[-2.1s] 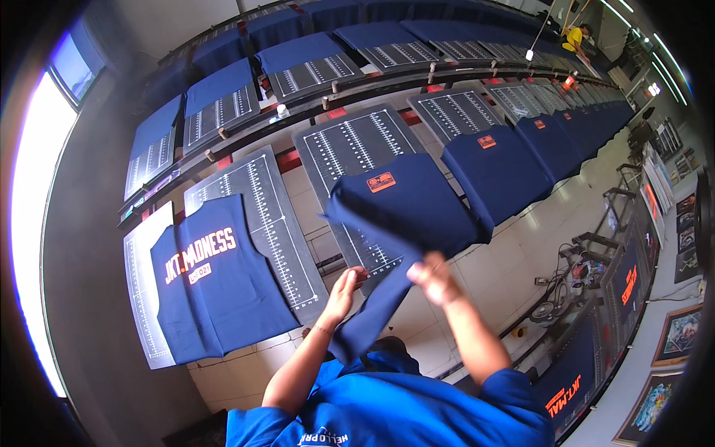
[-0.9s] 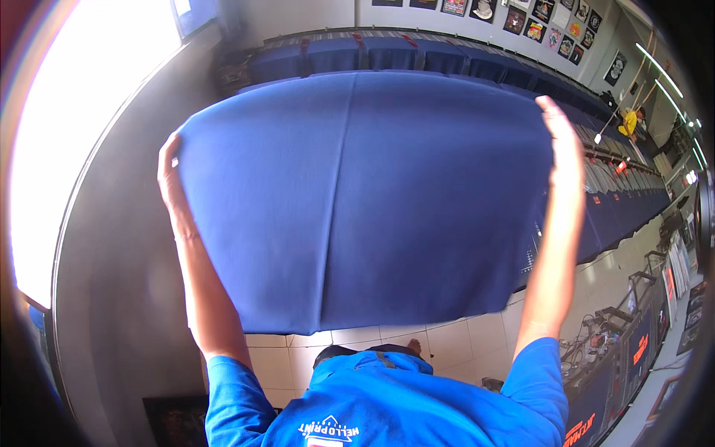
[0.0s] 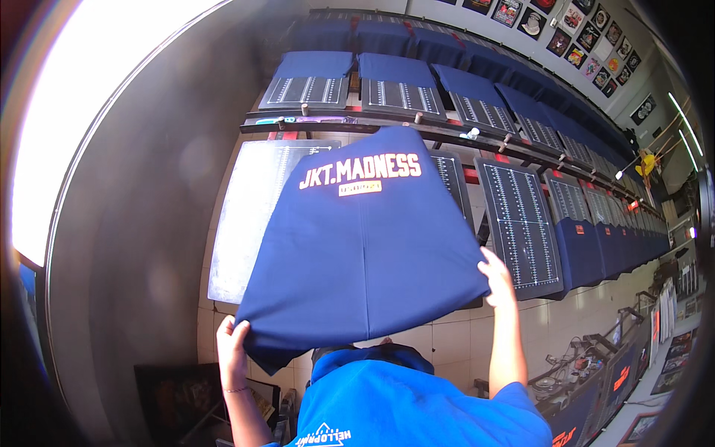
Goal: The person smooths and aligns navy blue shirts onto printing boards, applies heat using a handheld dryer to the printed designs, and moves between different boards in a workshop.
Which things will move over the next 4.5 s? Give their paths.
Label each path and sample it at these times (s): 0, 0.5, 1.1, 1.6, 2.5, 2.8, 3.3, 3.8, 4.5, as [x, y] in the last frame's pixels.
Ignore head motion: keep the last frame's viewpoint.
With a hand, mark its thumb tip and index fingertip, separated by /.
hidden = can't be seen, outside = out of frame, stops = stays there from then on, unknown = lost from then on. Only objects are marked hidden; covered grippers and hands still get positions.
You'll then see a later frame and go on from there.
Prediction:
navy printed shirt panel: [363, 246] [360, 262] [358, 239] [360, 239] [362, 240] [363, 251] [465, 284] [512, 213] [508, 261]
left hand: [247, 323]/[242, 328] [271, 349]/[264, 350] [273, 310]/[266, 302] [275, 320]/[275, 319] [277, 334]/[276, 336] [275, 338]/[278, 336] [192, 295]/[192, 251] [448, 108]/[449, 103] [421, 316]/[418, 309]
right hand: [481, 264]/[479, 248] [461, 293]/[459, 290] [430, 229]/[436, 223] [423, 183]/[430, 177] [461, 224]/[470, 222] [462, 310]/[453, 309] [575, 290]/[567, 263] [613, 170]/[603, 168] [550, 291]/[545, 287]

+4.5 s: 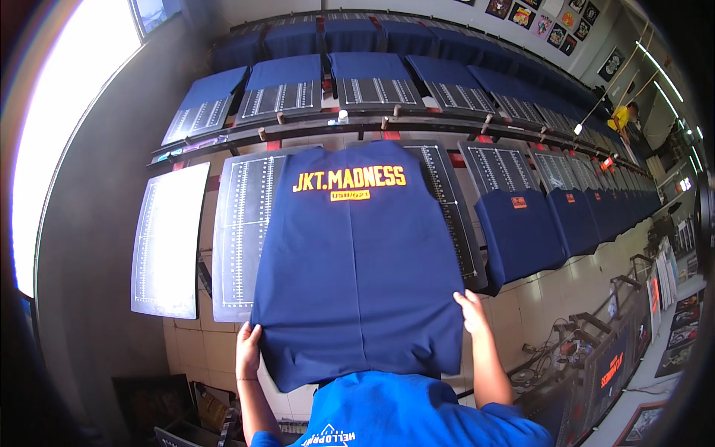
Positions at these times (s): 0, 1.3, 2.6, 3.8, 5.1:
navy printed shirt panel: [357, 263] [421, 234] hidden hidden hidden
navy printed shirt panel: [521, 235] [555, 224] [455, 194] [354, 260] [425, 268]
left hand: [259, 325]/[261, 317] [497, 246]/[496, 248] [275, 140]/[295, 124] [271, 330]/[259, 317] [192, 299]/[190, 272]
right hand: [454, 293]/[450, 287] [553, 266]/[550, 274] [611, 156]/[612, 132] [447, 281]/[445, 266] [564, 267]/[553, 249]

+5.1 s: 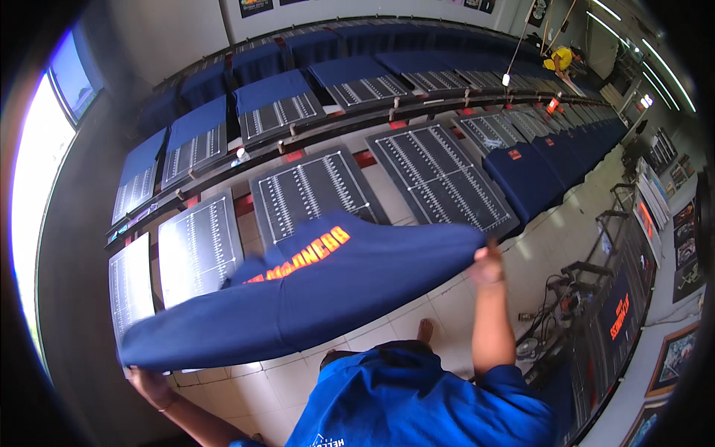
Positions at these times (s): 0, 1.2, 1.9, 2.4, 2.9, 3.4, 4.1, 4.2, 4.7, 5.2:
navy printed shirt panel: [302, 296] [413, 240] [408, 221] [408, 221] [408, 221] [408, 221] [408, 221] [408, 221] [408, 221] hidden
navy printed shirt panel: [523, 179] [523, 179] [523, 179] [532, 175] [567, 154] [598, 158] [524, 185] [490, 197] [392, 119] [444, 215]
left hand: [132, 358]/[130, 338] [356, 322]/[352, 316] [556, 230]/[557, 226] [560, 161]/[562, 154] [555, 180]/[559, 183] [548, 159]/[550, 163] [455, 206]/[433, 192] [396, 178]/[394, 163] [275, 66]/[280, 68] [357, 322]/[350, 327]
right hand: [483, 251]/[463, 232] [504, 234]/[497, 232] [511, 239]/[519, 234] [514, 233]/[518, 238] [588, 119]/[582, 119] [641, 145]/[636, 140] [572, 145]/[566, 126] [552, 124]/[544, 116] [506, 50]/[497, 41] [519, 206]/[510, 193]

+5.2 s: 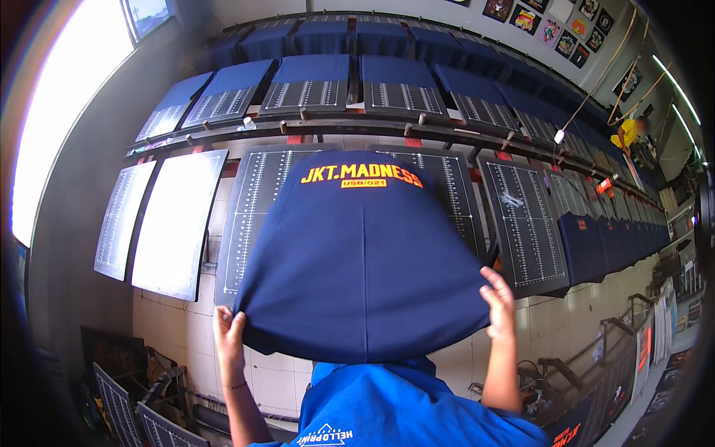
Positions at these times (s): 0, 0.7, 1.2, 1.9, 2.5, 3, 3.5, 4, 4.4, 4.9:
navy printed shirt panel: [363, 263] [359, 264] [365, 250] [541, 291] [571, 214] [513, 250] [517, 236] stops
navy printed shirt panel: [583, 246] [583, 246] [583, 246] [583, 246] [583, 246] [583, 246] [590, 251] [626, 247] [646, 241] [655, 241]
left hand: [240, 314]/[231, 315] [276, 348]/[273, 345] [274, 316]/[273, 313] [300, 237]/[302, 213] [548, 213]/[539, 187] [412, 326]/[403, 320] [496, 291]/[495, 293] [593, 254]/[591, 257] [620, 291]/[620, 296] [634, 234]/[630, 219]
right hand: [483, 290]/[484, 270] [452, 327]/[453, 325] [436, 314]/[433, 310] [629, 262]/[625, 247] [644, 221]/[640, 218] [547, 301]/[542, 300] [549, 293]/[556, 293] [644, 232]/[639, 228] [666, 224]/[661, 221] [685, 271]/[685, 265]

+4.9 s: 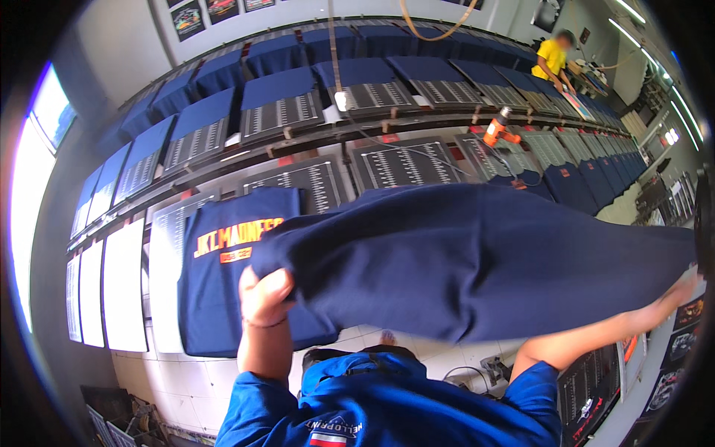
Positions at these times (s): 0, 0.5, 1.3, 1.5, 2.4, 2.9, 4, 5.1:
navy printed shirt panel: [469, 263] [217, 257] [222, 294] [245, 295] [249, 280] [256, 279] [359, 253] [383, 255]
left hand: [268, 283]/[289, 236] [87, 228]/[94, 224] [155, 343]/[151, 337] [188, 355]/[189, 351] [186, 309]/[180, 308] [164, 331]/[157, 334] [159, 249]/[176, 231] [308, 354]/[308, 353]
right hand: [668, 271]/[666, 250] [331, 118]/[327, 112] [335, 296]/[332, 283] [336, 318]/[339, 301] [342, 315]/[352, 313] [354, 324]/[369, 325] [527, 141]/[511, 139] [480, 293]/[476, 292]

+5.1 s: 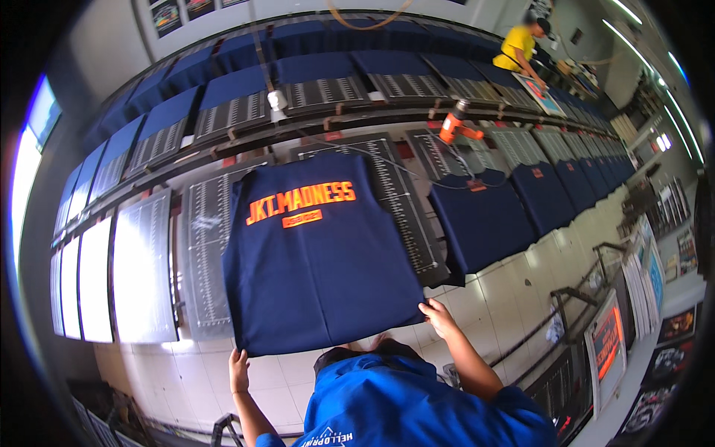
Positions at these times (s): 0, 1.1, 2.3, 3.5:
navy printed shirt panel: [483, 220] [566, 208] [305, 146] [314, 203]
left hand: [242, 350]/[244, 349] [563, 243]/[565, 253] [136, 106]/[141, 102] [191, 181]/[196, 185]
right hand: [420, 306]/[417, 303] [620, 173]/[607, 161] [476, 44]/[464, 40] [425, 138]/[414, 141]

